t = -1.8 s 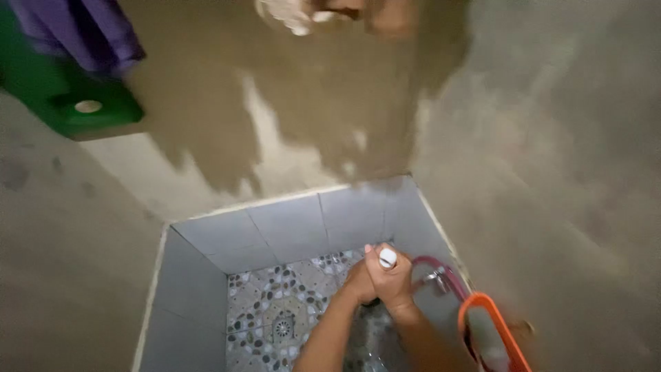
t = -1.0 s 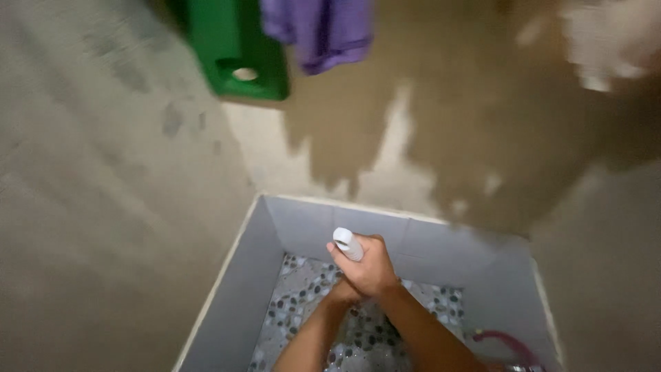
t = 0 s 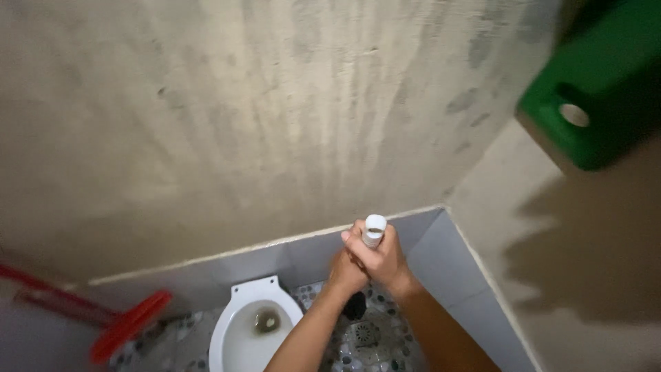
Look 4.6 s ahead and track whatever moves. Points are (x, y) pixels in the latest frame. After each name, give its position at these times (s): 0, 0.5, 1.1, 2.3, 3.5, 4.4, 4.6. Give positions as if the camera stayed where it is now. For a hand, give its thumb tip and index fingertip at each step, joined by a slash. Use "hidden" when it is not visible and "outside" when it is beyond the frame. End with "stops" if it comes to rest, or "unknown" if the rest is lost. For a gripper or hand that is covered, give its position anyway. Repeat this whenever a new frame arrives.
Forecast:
mop with dark head and white grip: (364, 267) (336, 252) (306, 263) outside outside outside outside
left hand: (378, 258)/(371, 244) (346, 240)/(342, 246) (317, 238)/(311, 229) outside outside outside outside
right hand: (347, 235)/(353, 250) (316, 219)/(322, 225) (270, 231)/(278, 236) outside outside outside outside

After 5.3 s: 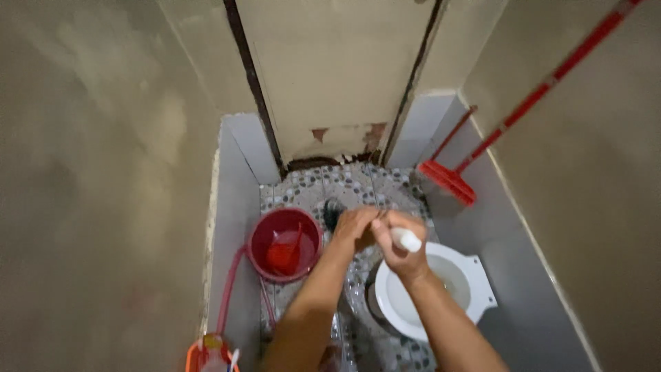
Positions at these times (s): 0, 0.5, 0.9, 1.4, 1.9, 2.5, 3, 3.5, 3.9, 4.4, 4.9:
mop with dark head and white grip: (362, 224) (373, 291) (372, 291) (362, 214) (373, 232) (371, 336) (384, 252) (395, 196) (399, 240) (401, 331) (426, 269)
left hand: (380, 230)/(378, 224) (394, 308)/(393, 307) (389, 324)/(397, 315) (374, 255)/(371, 255) (389, 263)/(385, 247) (380, 356)/(376, 355) (396, 293)/(394, 292) (402, 243)/(395, 236) (401, 270)/(402, 271) (401, 346)/(397, 347) (428, 310)/(429, 305)
right hand: (378, 224)/(379, 235) (397, 361)/(404, 363) outside (377, 272)/(378, 274) (378, 289)/(386, 297) outside (362, 314)/(374, 326) (377, 252)/(387, 259) (383, 299)/(393, 311) outside (395, 333)/(407, 345)

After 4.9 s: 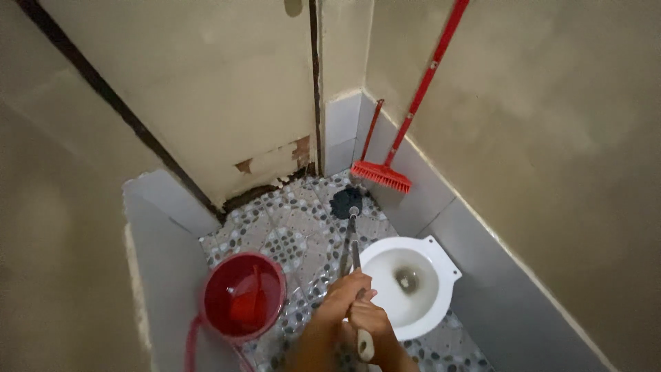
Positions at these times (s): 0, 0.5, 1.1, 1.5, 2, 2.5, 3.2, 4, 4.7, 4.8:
mop with dark head and white grip: (355, 254) (362, 190) (382, 241) (369, 276) (303, 314) (270, 243) (252, 213) (299, 312) (284, 285) (277, 266)
left hand: (365, 290)/(366, 285) (381, 231)/(373, 230) (406, 273)/(409, 267) (403, 296)/(398, 291) (337, 329)/(334, 330) (311, 246)/(309, 247) (286, 235)/(281, 238) (336, 329)/(331, 331) (328, 311)/(320, 317) (323, 290)/(313, 295)
right hand: (346, 321)/(360, 328) (356, 235)/(358, 234) (403, 288)/(415, 295) (408, 326)/(415, 334) (343, 363)/(353, 366) (299, 254)/(314, 257) (269, 254)/(265, 249) outside (303, 355)/(311, 360) (293, 324)/(297, 317)

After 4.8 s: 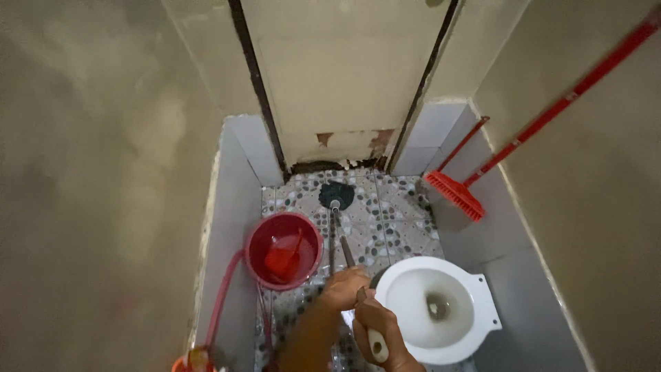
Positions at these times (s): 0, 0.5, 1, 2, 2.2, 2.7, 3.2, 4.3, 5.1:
mop with dark head and white grip: (347, 252) (360, 214) (374, 293) (385, 268) (394, 242) (413, 250) (406, 360) (446, 215) (438, 321)
left hand: (375, 293)/(362, 293) (375, 261)/(376, 258) (402, 341)/(391, 334) (401, 322)/(389, 317) (407, 292)/(395, 289) (410, 295)/(411, 293) outside (457, 238)/(443, 248) outside
right hand: (357, 316)/(364, 311) (373, 273)/(374, 273) outside (379, 342)/(385, 344) (388, 306)/(391, 304) (417, 312)/(418, 320) outside (465, 224)/(466, 242) (407, 371)/outside

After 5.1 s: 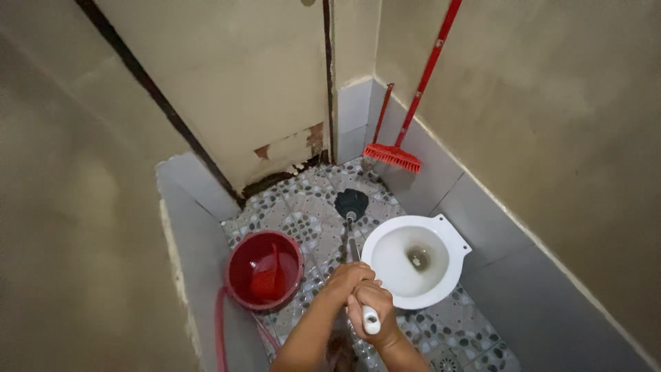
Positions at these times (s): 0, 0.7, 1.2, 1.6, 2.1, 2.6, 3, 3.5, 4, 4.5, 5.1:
mop with dark head and white grip: (353, 250) (350, 255) (354, 194) (361, 172) (360, 243) (356, 303) (336, 257) (326, 189) (335, 199) (335, 231) (319, 307)
left hand: (355, 302)/(370, 277) (361, 305)/(359, 305) (370, 238)/(361, 237) (381, 221)/(375, 221) (383, 281)/(386, 277) (383, 332)/(383, 333) (363, 296)/(360, 296) (354, 227)/(350, 228) (365, 227)/(361, 230) (372, 253)/(368, 254) (358, 320)/(354, 321)

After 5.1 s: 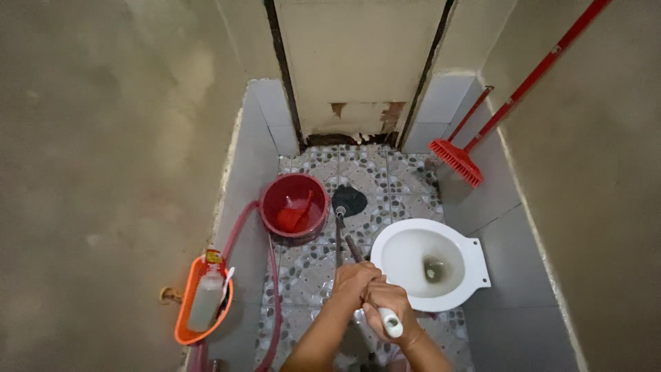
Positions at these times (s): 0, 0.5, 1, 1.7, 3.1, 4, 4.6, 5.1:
mop with dark head and white grip: (353, 249) (343, 238) (357, 139) (346, 179) (377, 154) (353, 229) (361, 175) (361, 147)
left hand: (380, 282)/(375, 281) (365, 278)/(363, 273) (388, 164)/(385, 163) (377, 207)/(370, 209) (392, 194)/(393, 193) (380, 243)/(384, 248) (397, 199)/(388, 203) (390, 183)/(379, 183)
right hand: (365, 305)/(374, 309) (352, 305)/(358, 307) (383, 147)/(389, 156) (357, 212)/(367, 218) (382, 200)/(387, 197) (375, 267)/(377, 268) (384, 220)/(384, 217) (384, 191)/(382, 184)

